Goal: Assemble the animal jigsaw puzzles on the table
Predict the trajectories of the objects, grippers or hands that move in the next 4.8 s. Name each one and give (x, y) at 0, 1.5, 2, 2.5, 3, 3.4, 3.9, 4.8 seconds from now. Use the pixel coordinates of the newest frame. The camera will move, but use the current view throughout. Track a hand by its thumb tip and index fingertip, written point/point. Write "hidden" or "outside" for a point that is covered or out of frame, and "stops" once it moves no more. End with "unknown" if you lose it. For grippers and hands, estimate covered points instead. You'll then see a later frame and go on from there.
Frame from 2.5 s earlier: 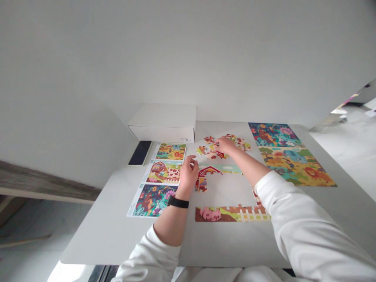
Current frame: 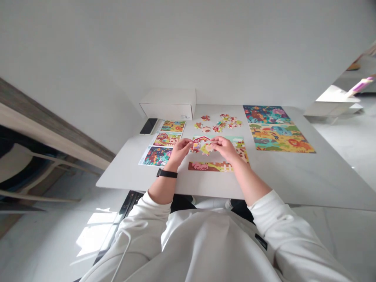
yellow-green jigsaw edge piece: (206, 148) (196, 156) (195, 157) (195, 157) (195, 158) (194, 159) (194, 159) hidden
left hand: (194, 142)/(192, 144) (194, 156)/(192, 154) (192, 156)/(191, 154) (191, 153)/(192, 150) (194, 156)/(196, 151) (194, 156)/(196, 152) (194, 155)/(196, 153) (200, 165)/(202, 148)
right hand: (210, 145)/(210, 142) (204, 159)/(199, 156) (203, 161)/(197, 158) (202, 161)/(197, 159) (202, 162)/(197, 160) (202, 162)/(197, 160) (202, 162)/(197, 160) (241, 157)/(242, 150)

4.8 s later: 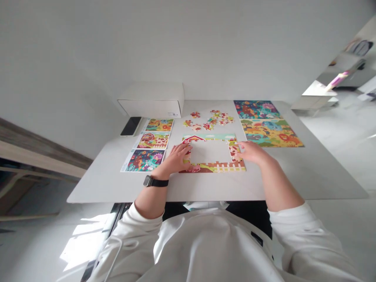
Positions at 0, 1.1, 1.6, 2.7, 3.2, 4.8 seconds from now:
left hand: (192, 166)/(193, 148) (186, 137)/(188, 134) (187, 141)/(189, 137) (181, 133)/(181, 131) (182, 134)/(181, 126) unknown
right hand: (235, 155)/(235, 148) (229, 137)/(228, 134) (228, 138)/(226, 137) (227, 135)/(224, 135) (230, 133)/(227, 131) (227, 135)/(229, 127)

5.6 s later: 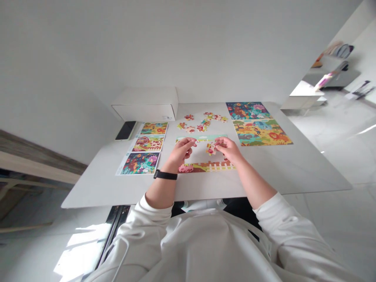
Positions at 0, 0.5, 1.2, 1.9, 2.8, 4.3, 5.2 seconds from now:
yellow, red and white jigsaw piece: (211, 148) (206, 151) (190, 147) (185, 153) (210, 149) (211, 149) (219, 156)
left hand: (196, 141)/(194, 143) (206, 153)/(202, 150) (190, 147)/(186, 145) (186, 151)/(182, 152) (206, 148)/(206, 147) (207, 153)/(210, 146) (210, 160)/(214, 154)
right hand: (214, 147)/(215, 141) (210, 150)/(210, 144) (211, 148)/(210, 146) (215, 144)/(214, 143) (210, 149)/(210, 149) (213, 146)/(213, 144) (220, 156)/(221, 154)

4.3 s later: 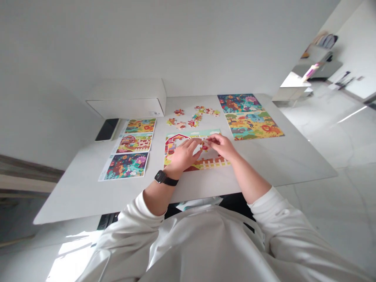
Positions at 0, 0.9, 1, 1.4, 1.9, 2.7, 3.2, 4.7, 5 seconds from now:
yellow, red and white jigsaw piece: (204, 146) (212, 152) (212, 152) (212, 154) (214, 152) (214, 150) (202, 148) stops
left hand: (200, 150)/(202, 143) (204, 158)/(207, 151) (204, 158)/(208, 152) (207, 161)/(211, 155) (210, 168)/(216, 161) (208, 164)/(211, 147) (197, 153)/(202, 144) (155, 127)/(155, 124) (155, 128)/(156, 127)
right hand: (206, 142)/(206, 140) (214, 152)/(214, 150) (214, 153)/(215, 150) (215, 153)/(215, 152) (216, 145)/(215, 147) (213, 149)/(215, 147) (204, 146)/(204, 146) (204, 135)/(202, 135) (189, 127)/(186, 122)

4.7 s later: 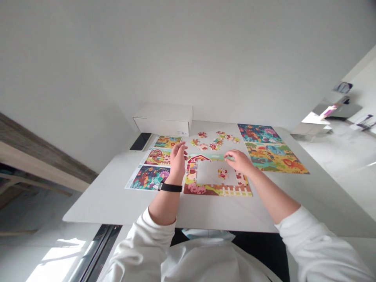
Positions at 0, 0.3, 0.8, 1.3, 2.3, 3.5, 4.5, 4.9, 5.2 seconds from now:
cream and red-brown jigsaw piece: (204, 147) (204, 147) (204, 147) (227, 153) (227, 170) (234, 167) (234, 168) (229, 171) (230, 175)
left hand: (186, 147)/(186, 144) (185, 148)/(185, 147) (185, 149)/(185, 148) (199, 152)/(199, 151) (219, 170)/(217, 172) (219, 175)/(219, 174) (225, 177)/(223, 175) (228, 173)/(223, 176) (228, 177)/(224, 179)
right hand: (225, 159)/(223, 159) (211, 149)/(209, 145) (206, 150)/(206, 145) (228, 157)/(230, 158) (229, 174)/(229, 173) (238, 165)/(235, 162) (237, 169)/(239, 168) (232, 171)/(230, 168) (231, 177)/(229, 173)

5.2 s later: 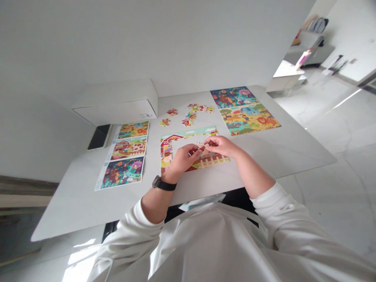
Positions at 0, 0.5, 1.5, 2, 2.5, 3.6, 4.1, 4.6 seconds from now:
cream and red-brown jigsaw piece: (204, 148) (209, 150) (212, 150) stops
left hand: (202, 150)/(199, 153) (201, 157)/(203, 152) (208, 166)/(213, 157) stops
right hand: (205, 149)/(203, 146) (210, 150)/(209, 148) (215, 147)/(215, 145) stops

